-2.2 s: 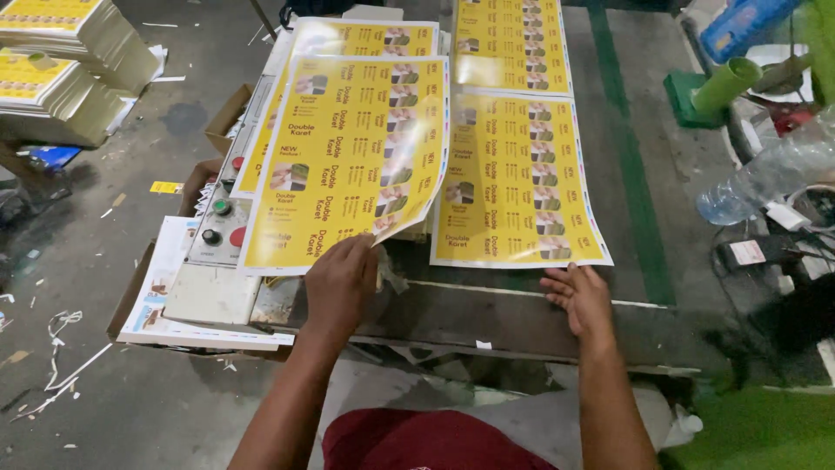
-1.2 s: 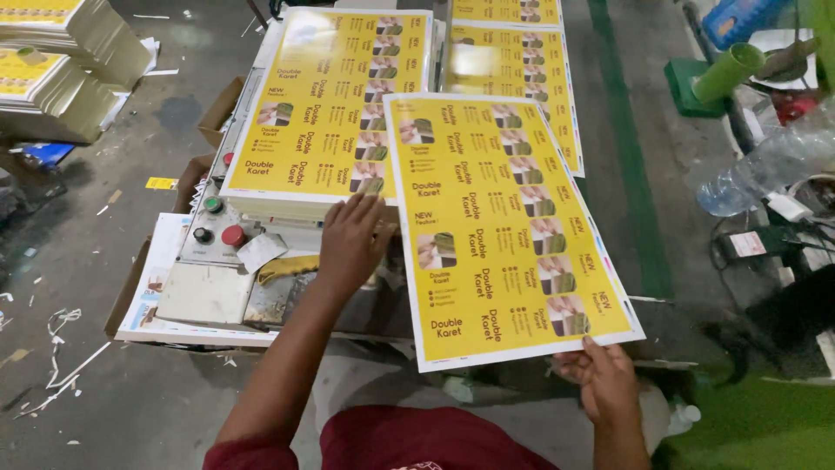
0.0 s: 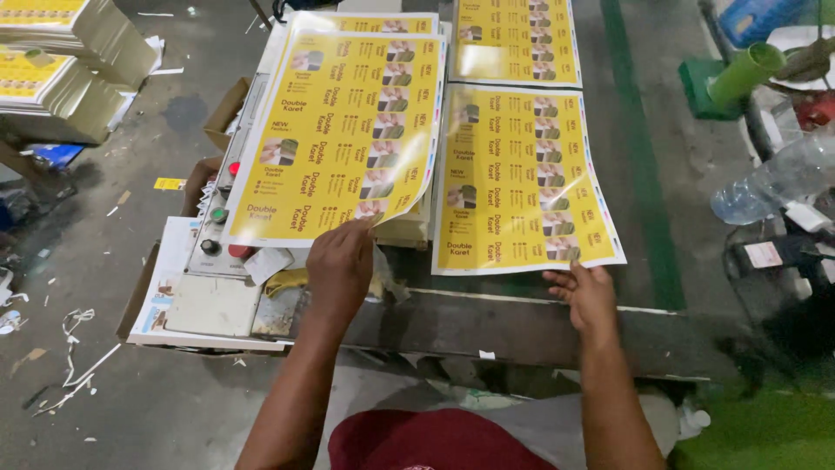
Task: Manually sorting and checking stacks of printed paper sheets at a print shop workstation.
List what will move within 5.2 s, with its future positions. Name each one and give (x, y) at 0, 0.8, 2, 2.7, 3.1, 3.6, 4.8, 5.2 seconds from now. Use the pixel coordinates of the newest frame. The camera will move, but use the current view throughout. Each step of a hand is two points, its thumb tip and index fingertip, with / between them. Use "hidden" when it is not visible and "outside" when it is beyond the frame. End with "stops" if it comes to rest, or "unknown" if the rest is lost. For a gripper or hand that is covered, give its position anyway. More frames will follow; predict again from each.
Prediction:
yellow printed sheet: (519, 178) outside outside outside outside hidden hidden hidden
yellow printed sheet: (342, 131) (430, 166) (525, 190) (556, 50) stops
yellow printed sheet: (365, 22) (365, 22) (347, 96) (405, 126) (464, 156) (551, 217) outside outside
yellow printed sheet: hidden hidden hidden (316, 55) (316, 55) (350, 88) (398, 139) (458, 187)
left hand: (370, 229)/(371, 225) (480, 318)/(482, 299) (373, 218)/(370, 209) (459, 283)/(462, 260) (453, 273)/(449, 245) (379, 226)/(371, 199) (459, 281)/(460, 263) (462, 279)/(462, 257)
right hand: (576, 264)/(575, 256) (515, 313)/(505, 302) (590, 317)/(590, 308) (501, 314)/(496, 291) (541, 303)/(532, 294) (642, 361)/(636, 357) (516, 322)/(508, 303) (559, 312)/(551, 302)

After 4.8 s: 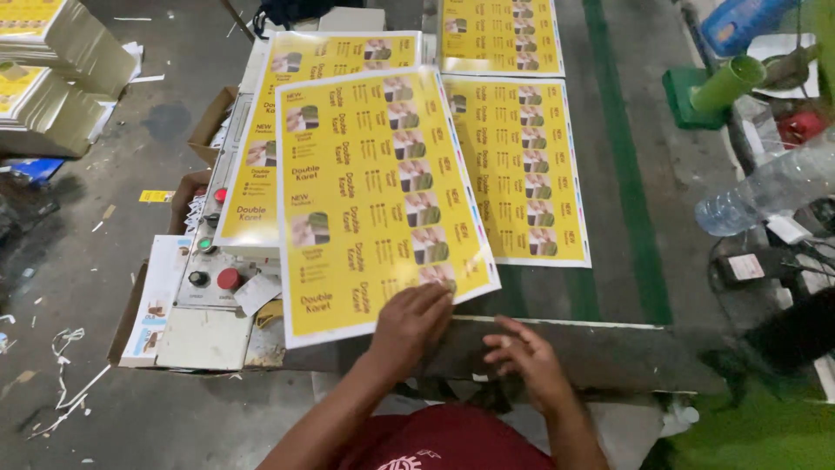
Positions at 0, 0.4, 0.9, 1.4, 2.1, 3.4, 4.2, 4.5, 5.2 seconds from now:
yellow printed sheet: (378, 202) (443, 229) (539, 256) (513, 245) (500, 14) stops
yellow printed sheet: (274, 111) (274, 111) (274, 111) (339, 149) (393, 200) (538, 262) (501, 81) stops
yellow printed sheet: hidden hidden hidden hidden (284, 109) (336, 142) (353, 180) (420, 209) (537, 249)
left hand: (448, 312)/(448, 294) (451, 307)/(450, 286) (368, 253)/(356, 223) (350, 244)/(348, 236) (452, 312)/(450, 297) (351, 234)/(350, 229) (384, 286)/(386, 269) (487, 335)/(488, 310) (365, 259)/(357, 225)
right hand: (506, 341)/(498, 321) (548, 329)/(541, 318) (624, 377)/(620, 375) (581, 361)/(576, 354) (509, 346)/(504, 325) (608, 389)/(603, 381) (550, 327)/(551, 311) (495, 339)/(485, 324) (629, 366)/(620, 360)

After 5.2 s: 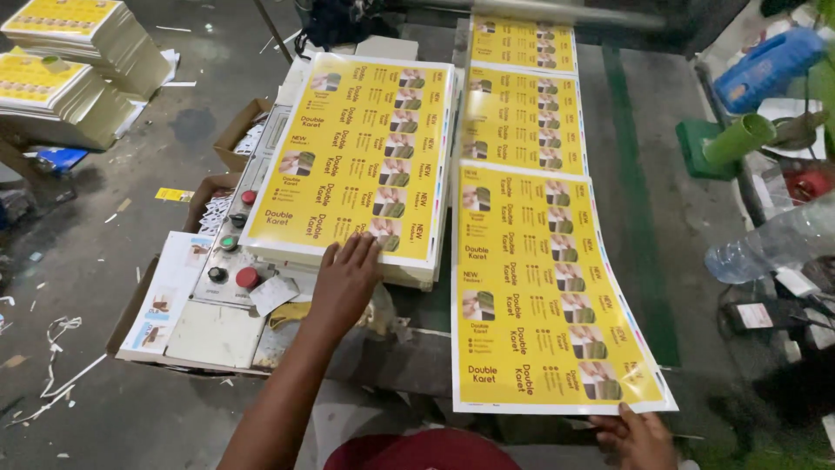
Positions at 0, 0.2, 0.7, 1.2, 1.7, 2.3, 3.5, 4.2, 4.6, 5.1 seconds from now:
yellow printed sheet: (545, 281) (549, 296) (528, 269) (531, 68) (531, 68) (531, 68) (531, 68) (531, 68) hidden hidden
yellow printed sheet: (359, 157) (361, 151) (394, 183) (431, 213) (479, 254) (551, 296) (536, 128) stops
yellow printed sheet: hidden hidden (390, 132) (390, 132) (390, 132) (383, 148) (456, 223) (549, 274) (555, 288) (542, 260)
yellow printed sheet: hidden hidden hidden hidden hidden hidden (382, 139) (382, 139) (410, 151) (412, 178)
left hand: (378, 274)/(374, 240) (364, 273)/(371, 247) (379, 265)/(376, 262) (429, 320)/(431, 308) (465, 324)/(465, 298) (377, 273)/(374, 248) (473, 343)/(479, 321) (391, 282)/(363, 236) (361, 245)/(361, 232) (380, 277)/(381, 268)
right hand: (629, 408)/(620, 401) (628, 421)/(622, 419) (578, 390)/(573, 383) (555, 368)/(550, 351) (547, 361)/(538, 350) (611, 424)/(602, 416) (507, 372)/(500, 348) (609, 407)/(602, 401) (607, 430)/(595, 431) (574, 382)/(569, 376)

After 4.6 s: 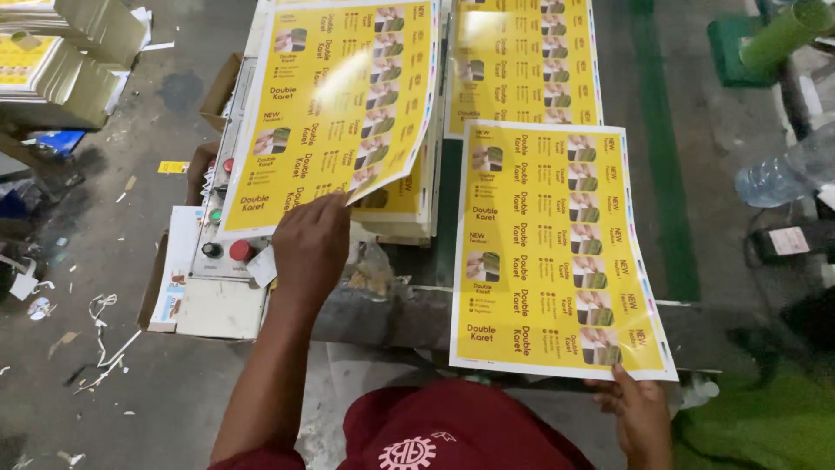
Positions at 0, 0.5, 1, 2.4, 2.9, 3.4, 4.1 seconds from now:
yellow printed sheet: (551, 243) (533, 214) (516, 43) (516, 43) (516, 43) (516, 43) hidden
yellow printed sheet: (337, 107) (354, 141) (389, 176) (542, 241) (524, 188) (543, 22) (543, 22)
yellow printed sheet: hidden (334, 8) (334, 8) (348, 123) (342, 137) (430, 198) (548, 241)
yellow printed sheet: hidden hidden hidden hidden (335, 5) (335, 5) (338, 112)
left hand: (345, 210)/(342, 195) (370, 241)/(370, 231) (421, 280)/(423, 263) (361, 225)/(359, 222) (367, 224)/(366, 219) (506, 338)/(503, 311) (375, 246)/(365, 219)
right hand: (622, 368)/(610, 369) (587, 324)/(583, 318) (542, 326)/(537, 307) (602, 371)/(594, 369) (576, 303)/(576, 294) (515, 315)/(509, 291) (617, 362)/(612, 359)

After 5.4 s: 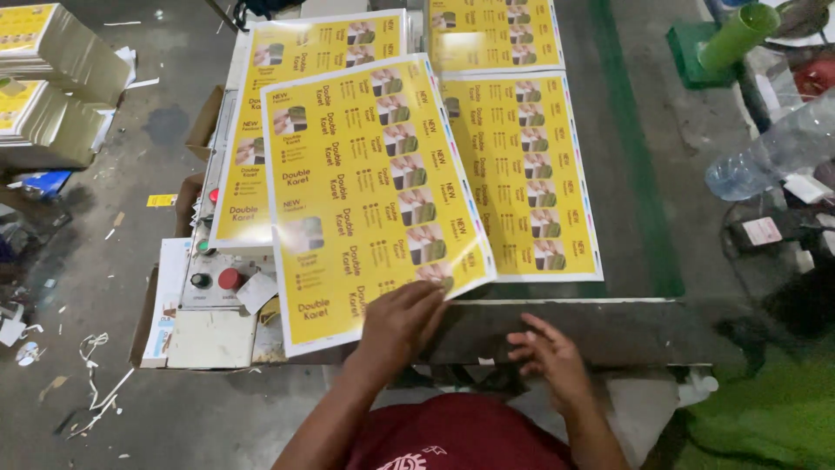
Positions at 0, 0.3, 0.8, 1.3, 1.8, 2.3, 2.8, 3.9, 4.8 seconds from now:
yellow printed sheet: (372, 202) (414, 223) (515, 233) (532, 245) (513, 210) (496, 83) stops
yellow printed sheet: (267, 91) (267, 91) (267, 91) (333, 140) (343, 157) (402, 212) (485, 228) (513, 230) (484, 65)
yellow printed sheet: hidden hidden hidden hidden (291, 123) (291, 123) (291, 123) (332, 159) (422, 223)
left hand: (440, 304)/(440, 293) (503, 338)/(488, 318) (388, 259)/(366, 221) (362, 249)/(361, 236) (376, 259)/(375, 246) (469, 322)/(470, 301) (385, 254)/(384, 243) (369, 254)/(368, 249) (504, 340)/(504, 316)
right hand: (529, 337)/(524, 317) (520, 323)/(511, 308) (592, 317)/(588, 301) (616, 374)/(610, 368) (579, 322)/(574, 315) (510, 339)/(501, 316) (589, 333)/(583, 322) (592, 348)/(586, 345) (527, 327)/(513, 318)

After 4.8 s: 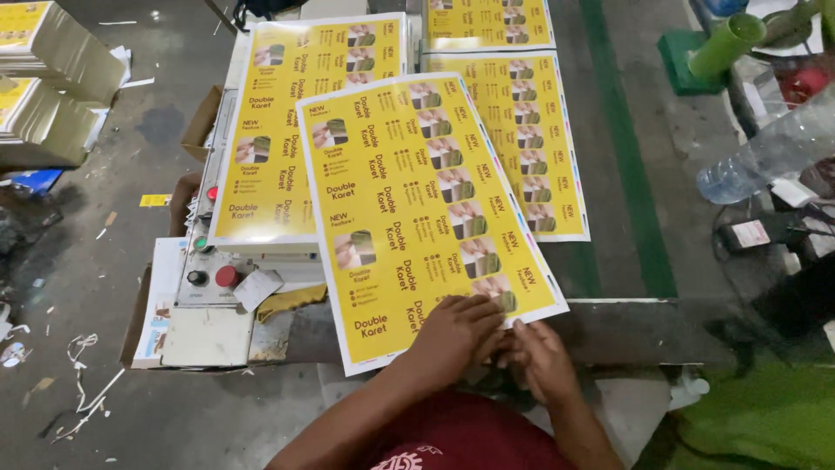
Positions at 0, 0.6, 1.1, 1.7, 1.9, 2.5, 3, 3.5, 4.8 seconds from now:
yellow printed sheet: (420, 219) (540, 242) (518, 251) (490, 79) stops
yellow printed sheet: (294, 117) (294, 117) (329, 149) (318, 160) (380, 197) (487, 222) (545, 253) (512, 232) (495, 88)
yellow printed sheet: hidden hidden hidden (271, 160) (271, 160) (271, 160) (329, 166) (316, 174) (534, 242)
left hand: (498, 339)/(499, 316) (379, 258)/(356, 227) (364, 262)/(360, 255) (350, 257)/(352, 246) (454, 308)/(455, 290) (391, 256)/(384, 239) (373, 306)/(361, 238) (337, 253)/(335, 232) (382, 271)/(346, 222)
right hand: (521, 328)/(507, 319) (616, 364)/(612, 352) (597, 376)/(588, 369) (575, 329)/(582, 311) (520, 332)/(515, 309) (596, 331)/(589, 321) (640, 376)/(634, 367) (595, 347)/(591, 337) (612, 359)/(604, 358)

